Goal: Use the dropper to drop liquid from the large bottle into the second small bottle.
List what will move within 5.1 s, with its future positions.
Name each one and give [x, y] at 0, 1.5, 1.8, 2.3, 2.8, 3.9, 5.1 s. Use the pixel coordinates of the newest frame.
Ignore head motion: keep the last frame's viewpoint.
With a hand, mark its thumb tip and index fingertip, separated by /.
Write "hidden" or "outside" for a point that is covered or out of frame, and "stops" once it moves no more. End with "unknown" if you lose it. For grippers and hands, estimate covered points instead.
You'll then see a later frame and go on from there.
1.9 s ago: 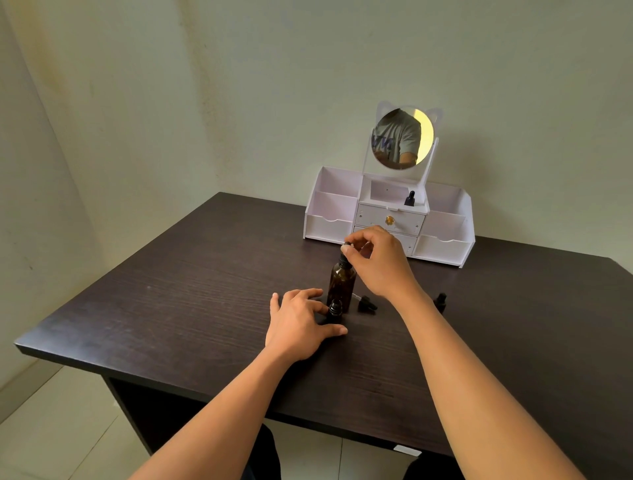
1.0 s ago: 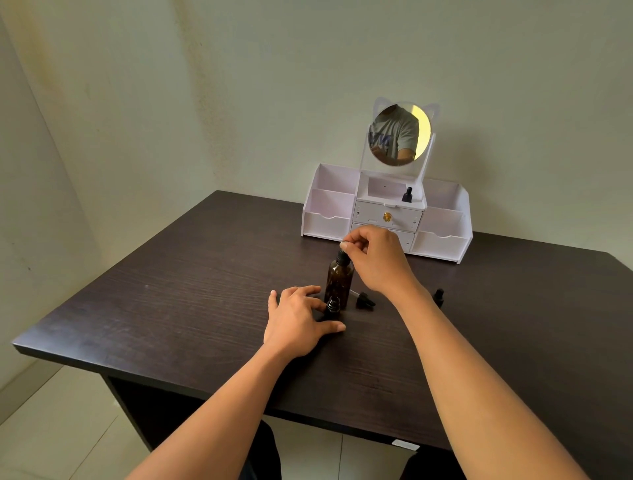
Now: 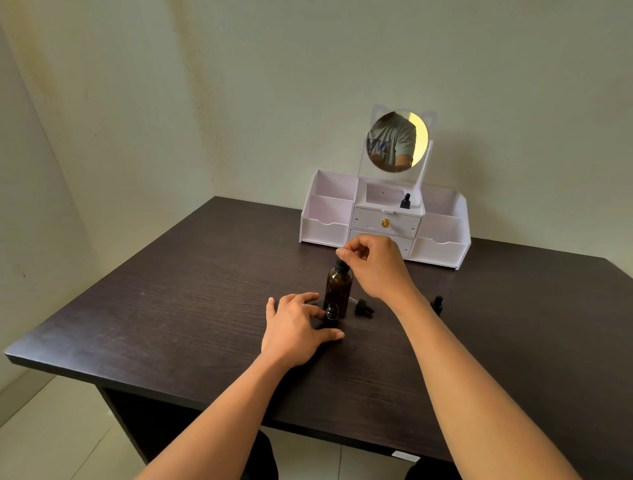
large glass dropper with black cap: [342, 265] [376, 274] [374, 276] [354, 274] [341, 276] [371, 236] [340, 265]
right hand: [338, 248]/[341, 254] [390, 260]/[389, 263] [387, 261]/[386, 263] [358, 259]/[359, 262] [336, 270]/[339, 256] [368, 226]/[381, 214] [339, 249]/[338, 251]

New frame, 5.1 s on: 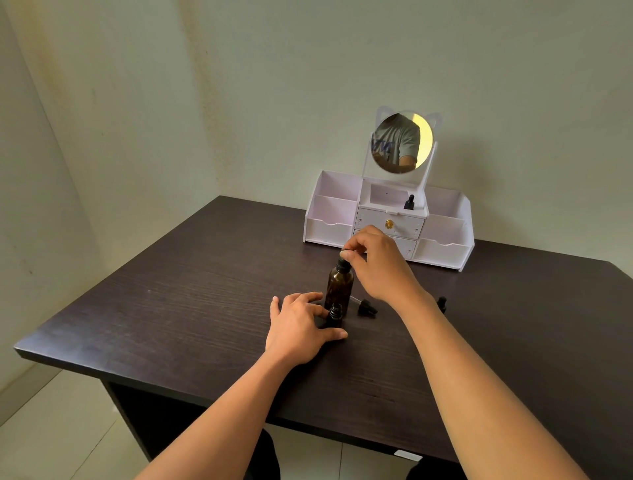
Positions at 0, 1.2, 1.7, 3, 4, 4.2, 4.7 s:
large glass dropper with black cap: [344, 265] [342, 264] [343, 265] [378, 220] [377, 272] [377, 273] [368, 271]
right hand: [343, 250]/[342, 251] [341, 251]/[345, 254] [341, 251]/[344, 255] [391, 201]/[390, 204] [390, 257]/[388, 258] [388, 258]/[387, 259] [376, 256]/[376, 258]

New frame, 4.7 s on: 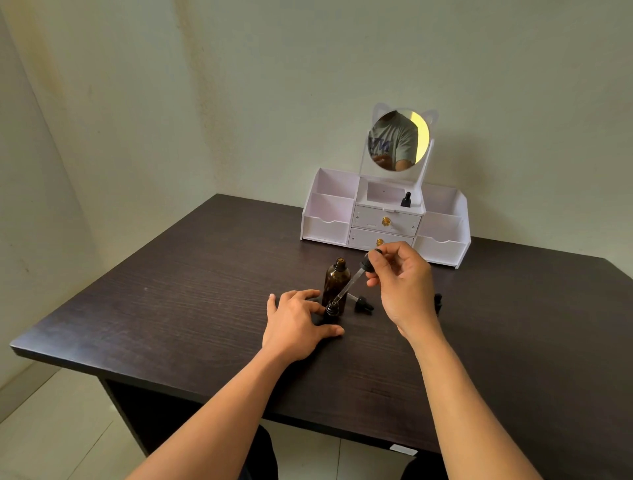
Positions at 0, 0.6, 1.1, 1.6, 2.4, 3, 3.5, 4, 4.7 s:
large glass dropper with black cap: [364, 268] [348, 270] [345, 274] [366, 226] [341, 262] stops
right hand: [372, 252]/[372, 254] [345, 261]/[351, 248] [342, 262]/[348, 256] [363, 216]/[378, 205] [340, 247]/[339, 245] [340, 249]/[340, 249] stops

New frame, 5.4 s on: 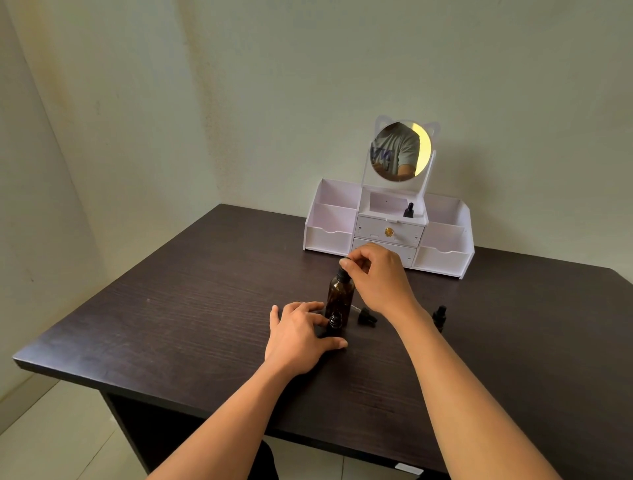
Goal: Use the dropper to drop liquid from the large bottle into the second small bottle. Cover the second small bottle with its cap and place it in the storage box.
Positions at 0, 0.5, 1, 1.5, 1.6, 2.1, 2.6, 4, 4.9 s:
large glass dropper with black cap: [343, 274] [366, 240] [391, 266] [378, 281] [376, 282] [364, 280] [352, 281] [349, 259] [344, 274]
small black dropper cap: [366, 318] [366, 318] [366, 318] [366, 318] [366, 318] [366, 318] [366, 318] [366, 318] [382, 270]
right hand: [342, 259]/[345, 265] [371, 223]/[371, 223] [406, 252]/[401, 256] [390, 266]/[387, 267] [388, 265]/[387, 266] [372, 262]/[372, 265] [348, 270]/[355, 265] [342, 253]/[350, 233] [377, 270]/[375, 257]

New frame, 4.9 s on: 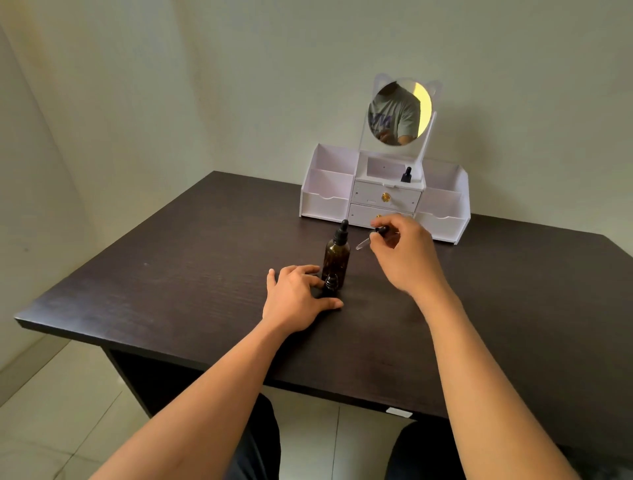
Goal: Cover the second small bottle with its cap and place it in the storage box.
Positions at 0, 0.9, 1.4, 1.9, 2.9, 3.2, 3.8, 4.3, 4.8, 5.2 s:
small amber glass bottle: [329, 289] [329, 294] [328, 294] [327, 294] [323, 293] [348, 262] [404, 192] [400, 166] [389, 176] [390, 181]
small black dropper cap: [378, 233] [332, 273] [331, 273] [330, 279] [334, 275] [349, 271] [417, 169] [409, 146] [391, 166] [392, 174]
left hand: [342, 298]/[325, 283] [341, 300]/[328, 282] [340, 297]/[328, 276] [341, 298]/[329, 282] [334, 296]/[330, 280] [341, 299]/[327, 282] [347, 273]/[322, 253] stops
right hand: [373, 233]/[371, 220] [324, 277]/[326, 266] [316, 276]/[343, 277] [329, 277]/[337, 256] [322, 269]/[337, 277] [335, 264]/[349, 274] [404, 171]/[414, 168] [403, 152]/[403, 143] [395, 166]/[394, 167] [388, 161]/[393, 152]

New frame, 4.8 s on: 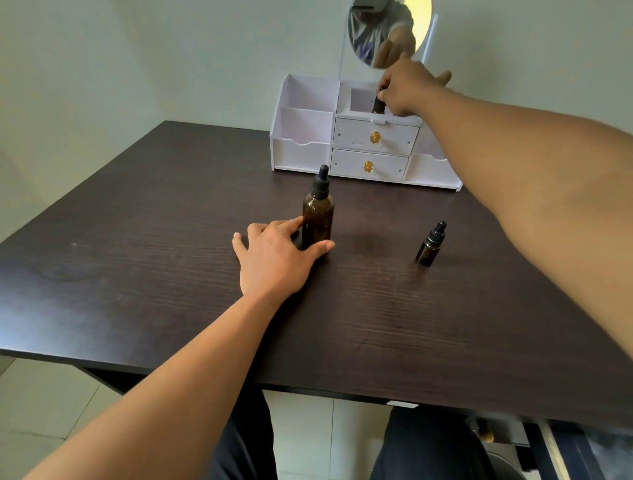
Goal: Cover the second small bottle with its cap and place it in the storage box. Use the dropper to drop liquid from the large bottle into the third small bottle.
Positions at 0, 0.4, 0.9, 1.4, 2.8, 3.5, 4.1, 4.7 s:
small amber glass bottle: [427, 252] [427, 252] [427, 252] [399, 260] [313, 265] stops
small black dropper cap: [437, 234] [437, 234] [437, 234] [411, 237] [312, 245] [311, 239] [355, 232] [343, 237]
left hand: [331, 234]/[302, 213] [332, 235]/[301, 211] [331, 236]/[301, 213] [329, 253]/[289, 216] [321, 271]/[306, 253] stops
right hand: [386, 92]/[385, 95] [377, 86]/[382, 74] [404, 146]/[412, 158] [392, 238]/[399, 226] [304, 243]/[302, 210] [304, 242]/[295, 209] [365, 230]/[362, 214] [347, 181]/[345, 174]

